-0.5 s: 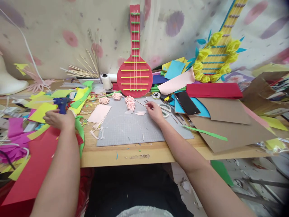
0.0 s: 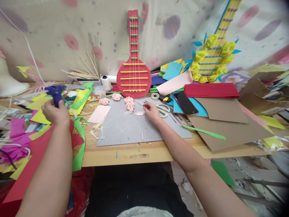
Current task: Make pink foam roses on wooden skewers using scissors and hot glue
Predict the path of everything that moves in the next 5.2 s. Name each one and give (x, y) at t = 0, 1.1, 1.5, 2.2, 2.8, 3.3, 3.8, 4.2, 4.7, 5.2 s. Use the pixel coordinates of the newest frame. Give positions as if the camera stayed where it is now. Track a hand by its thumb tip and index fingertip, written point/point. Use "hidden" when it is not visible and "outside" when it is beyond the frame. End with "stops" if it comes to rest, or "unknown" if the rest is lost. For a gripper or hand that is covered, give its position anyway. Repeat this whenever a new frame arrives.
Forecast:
blue hot glue gun: hidden (154, 99) (151, 105) (152, 104) (152, 105) (152, 104) (151, 104) (146, 109) stops
right hand: (144, 108)/(142, 107) (150, 102)/(148, 103) (146, 109)/(147, 111) (146, 109)/(145, 111) (146, 109)/(145, 111) (146, 108)/(146, 110) (145, 109)/(146, 111) (141, 114)/(143, 114) (141, 115)/(141, 114) (141, 115)/(141, 113)

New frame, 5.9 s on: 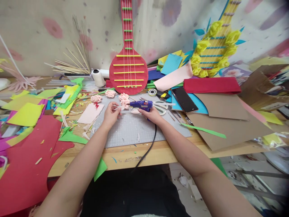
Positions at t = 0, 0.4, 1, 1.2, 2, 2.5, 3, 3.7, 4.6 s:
blue hot glue gun: (143, 105) (149, 103) (149, 103) (151, 102) (145, 107) (145, 107) (144, 107) (144, 107) (148, 104)
pink foam petal: (122, 107) (120, 107) (122, 106) (119, 102) (127, 110) stops
left hand: (122, 108)/(118, 105) (120, 107)/(118, 106) (124, 109)/(120, 106) (120, 101)/(117, 102) (122, 112)/(125, 113) stops
right hand: (138, 109)/(141, 113) (143, 105)/(145, 110) (144, 105)/(145, 110) (145, 104)/(146, 110) (140, 112)/(144, 114) (140, 112)/(145, 116) (140, 112)/(146, 117) (140, 112)/(146, 117) (143, 108)/(147, 113)

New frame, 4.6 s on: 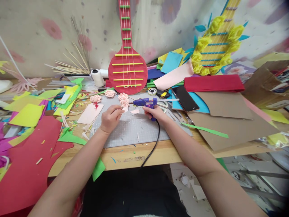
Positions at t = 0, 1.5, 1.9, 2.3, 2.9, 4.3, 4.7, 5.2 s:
blue hot glue gun: (147, 104) (154, 98) (154, 98) (154, 98) (154, 98) (154, 98) (155, 99) (151, 102)
pink foam rose: (125, 104) (124, 104) (125, 103) (125, 104) (123, 104) (116, 104) stops
left hand: (122, 111)/(123, 113) (125, 102)/(123, 100) (125, 103)/(123, 101) (129, 103)/(125, 98) (127, 106)/(118, 96) (139, 112)/(135, 109) (138, 111)/(135, 111) (132, 108)/(128, 100)
right hand: (142, 107)/(146, 113) (150, 98)/(149, 104) (150, 99)/(149, 105) (150, 99)/(149, 105) (149, 99)/(149, 105) (150, 99)/(150, 105) (151, 99)/(150, 105) (146, 106)/(149, 111)

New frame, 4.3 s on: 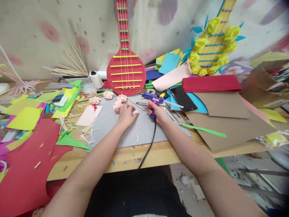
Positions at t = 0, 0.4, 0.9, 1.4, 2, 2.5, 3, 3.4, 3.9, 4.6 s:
blue hot glue gun: (153, 99) (154, 100) (150, 103) (146, 107) (147, 107) (146, 107) (146, 107) (151, 104) (146, 107) (147, 107)
left hand: (138, 113)/(135, 110) (137, 112)/(135, 112) (131, 109)/(127, 102) (129, 109)/(123, 103) (129, 109)/(124, 103) stops
right hand: (149, 100)/(149, 106) (149, 100)/(149, 106) (145, 108)/(148, 113) (142, 112)/(143, 110) (143, 111)/(144, 111) (142, 111)/(144, 110) (142, 111)/(144, 112) (145, 106)/(149, 112) (142, 112)/(144, 112) (143, 111)/(145, 111)

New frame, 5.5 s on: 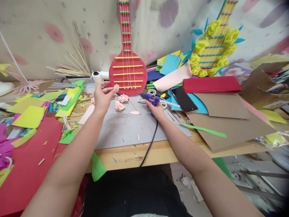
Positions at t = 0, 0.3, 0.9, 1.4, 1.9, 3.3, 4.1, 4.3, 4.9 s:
blue hot glue gun: (151, 99) (146, 101) (145, 102) (147, 104) stops
pink foam rose: (120, 106) (120, 106) (120, 106) (118, 106) (118, 109) (124, 110) stops
pink foam petal: (116, 88) (113, 92) (117, 95) (111, 96) (111, 95) (121, 108) (121, 109) stops
left hand: (118, 88)/(109, 83) (115, 92)/(107, 85) (117, 100)/(119, 92) (109, 96)/(109, 88) (112, 102)/(115, 96) (115, 114)/(122, 104) (124, 109)/(121, 101) (124, 109)/(122, 102) (126, 109)/(122, 104)
right hand: (146, 101)/(147, 105) (142, 104)/(145, 105) (142, 113)/(149, 112) (114, 110)/(123, 98) (122, 114)/(118, 98) (123, 115)/(123, 97) (123, 115)/(120, 98) stops

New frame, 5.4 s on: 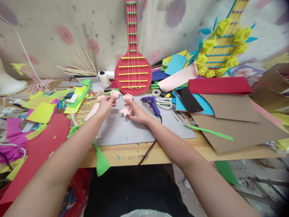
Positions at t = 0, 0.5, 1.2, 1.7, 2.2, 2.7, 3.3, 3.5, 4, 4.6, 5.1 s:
blue hot glue gun: (152, 103) (152, 103) (152, 103) (152, 103) (152, 103) (152, 103) (152, 103) (152, 103) (151, 102) (145, 104) (144, 104)
left hand: (117, 97)/(116, 99) (116, 96)/(115, 98) (118, 102)/(120, 107) (129, 108)/(127, 107) (130, 109)/(131, 106) (133, 112)/(138, 107) (135, 112)/(136, 101) (134, 110)/(136, 106) (127, 107)/(124, 102) (123, 105)/(120, 102) (124, 106)/(121, 103)
right hand: (131, 115)/(124, 99) (141, 108)/(136, 104) (141, 111)/(137, 108) (140, 109)/(139, 105) (140, 110)/(139, 107) (141, 115)/(138, 109) (141, 110)/(138, 105) (138, 111)/(136, 107) (148, 107)/(152, 106) (141, 107)/(144, 113) (141, 108)/(145, 113)

